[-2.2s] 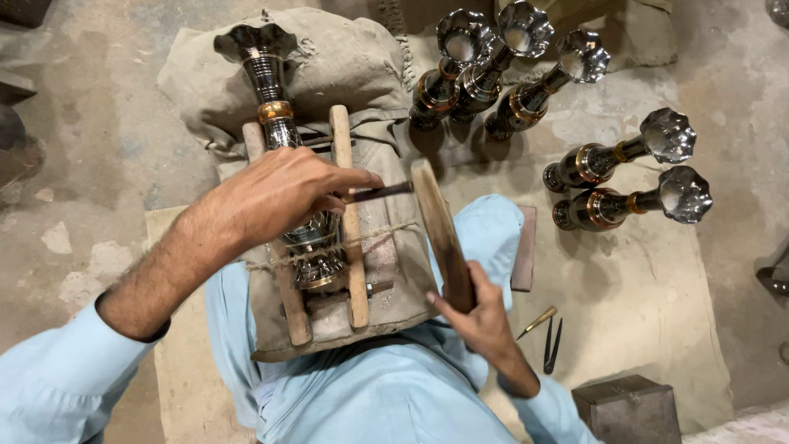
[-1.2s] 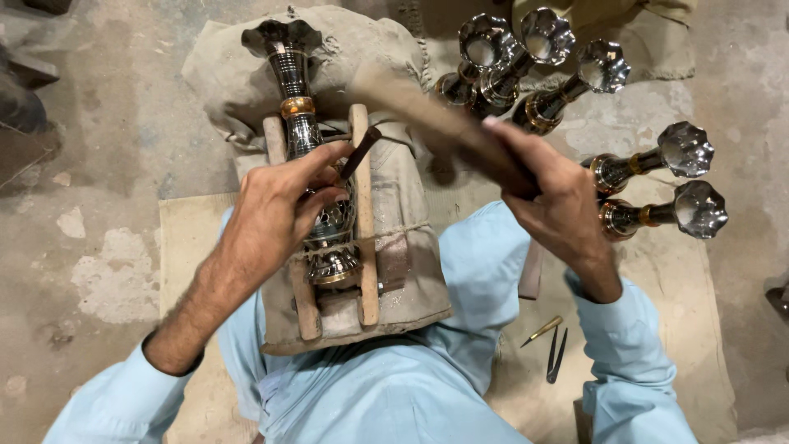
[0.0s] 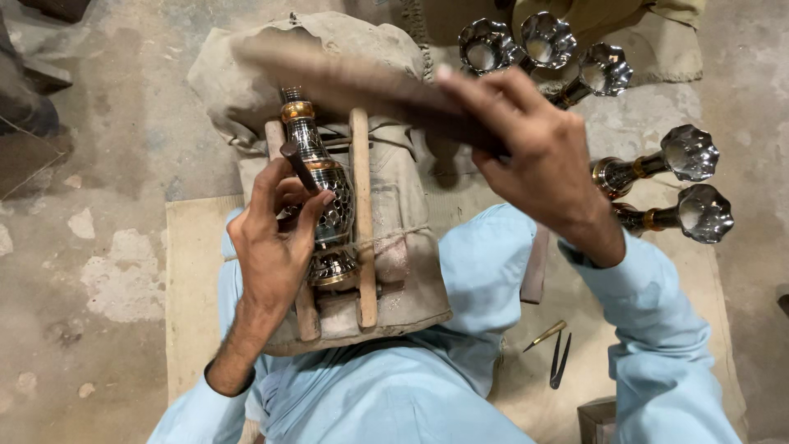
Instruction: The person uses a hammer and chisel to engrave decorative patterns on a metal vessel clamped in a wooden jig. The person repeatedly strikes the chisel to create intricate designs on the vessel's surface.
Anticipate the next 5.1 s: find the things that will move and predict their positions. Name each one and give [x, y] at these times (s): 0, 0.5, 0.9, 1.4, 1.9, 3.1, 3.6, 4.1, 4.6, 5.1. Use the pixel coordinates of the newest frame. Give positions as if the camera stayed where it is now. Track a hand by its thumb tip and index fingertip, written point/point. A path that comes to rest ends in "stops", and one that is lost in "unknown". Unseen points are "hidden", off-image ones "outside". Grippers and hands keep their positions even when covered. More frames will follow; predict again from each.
dark metal chisel: [303, 173] [309, 167] [328, 165] [318, 154] [338, 152] [392, 192] [396, 200] [395, 201] [370, 162] [362, 155]
wooden mallet stick: [388, 96] [374, 87] [439, 122] [431, 72] [422, 113] [449, 224] [492, 220] [450, 223] [444, 165] [481, 127]
left hand: [327, 195]/[292, 156] [326, 193]/[295, 154] [329, 190]/[321, 145] [328, 187]/[309, 143] [338, 185]/[330, 141] [361, 208]/[394, 182] [364, 208]/[398, 191] [360, 206]/[394, 185] [346, 196]/[366, 148] [346, 189]/[356, 145]
right hand: [471, 132]/[442, 80] [459, 104]/[427, 57] [473, 143]/[456, 89] [470, 112]/[443, 50] [479, 130]/[454, 81] [454, 257]/[458, 237] [450, 246]/[464, 231] [448, 239]/[457, 228] [463, 206]/[461, 171] [473, 172]/[473, 133]

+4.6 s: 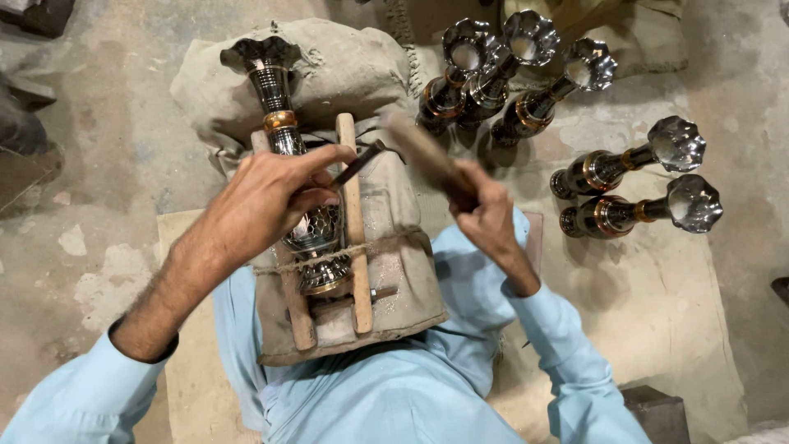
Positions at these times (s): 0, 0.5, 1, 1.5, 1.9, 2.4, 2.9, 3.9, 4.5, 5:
dark metal chisel: [356, 165] [348, 158] [340, 158] [335, 162] [302, 152] [286, 150] [291, 150] [344, 157] [368, 173] [372, 187]
wooden mallet stick: [433, 164] [466, 124] [448, 134] [401, 128] [411, 128] [413, 35] [387, 41] [465, 98] [426, 215] [502, 178]
left hand: [334, 200]/[352, 151] [333, 193]/[341, 149] [330, 195]/[332, 146] [324, 199]/[325, 150] [314, 185]/[290, 140] [306, 183]/[275, 138] [308, 186]/[281, 138] [330, 195]/[339, 144] [340, 203]/[369, 160] [341, 204]/[375, 170]
right hand: [454, 204]/[450, 170] [461, 170]/[458, 131] [448, 157]/[445, 122] [448, 154]/[440, 116] [466, 159]/[445, 117] [443, 88]/[404, 16] [431, 80]/[379, 20] [454, 170]/[454, 118] [458, 241]/[441, 197] [463, 220]/[481, 186]

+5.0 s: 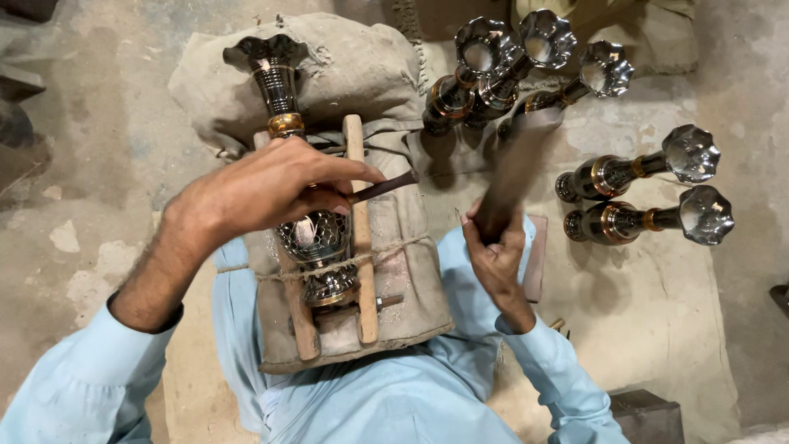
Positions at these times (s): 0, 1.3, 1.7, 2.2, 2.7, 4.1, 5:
dark metal chisel: [380, 189] [337, 155] [319, 153] [312, 165] [288, 144] [311, 147] [365, 175]
wooden mallet stick: [512, 179] [466, 82] [416, 97] [406, 99] [422, 140] [416, 51] [441, 172]
left hand: [347, 206]/[383, 171] [329, 193]/[335, 138] [325, 192]/[309, 139] [310, 198]/[301, 149] [312, 182]/[283, 137] [315, 189]/[304, 139] [338, 206]/[369, 158]
right hand: [469, 220]/[490, 186] [492, 157]/[471, 93] [479, 125]/[455, 67] [475, 131]/[438, 61] [473, 150]/[427, 110] [449, 102]/[415, 31] [480, 217]/[466, 165]

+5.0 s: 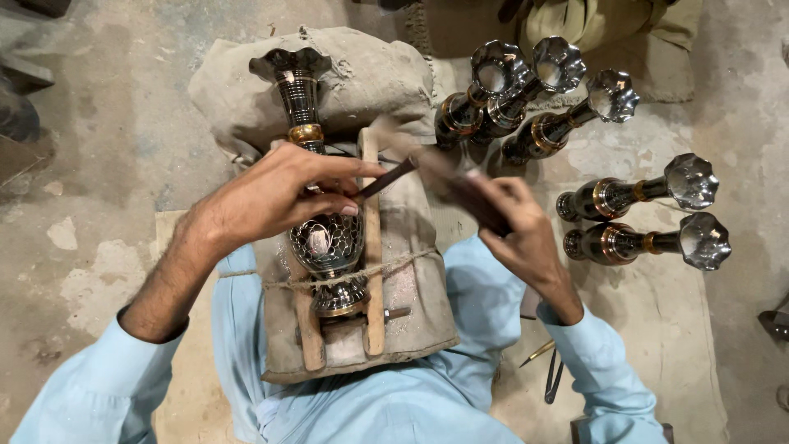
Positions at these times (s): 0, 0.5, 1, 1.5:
dark metal chisel: [383, 181] [388, 191] [365, 157] [352, 149]
wooden mallet stick: [450, 181] [475, 180] [465, 134] [447, 94]
left hand: [355, 210]/[388, 164] [354, 213]/[389, 179] [349, 198]/[361, 146] [348, 191]/[345, 139]
right hand: [485, 226]/[475, 175] [485, 217]/[499, 180] [505, 174]/[497, 115] [509, 120]/[466, 59]

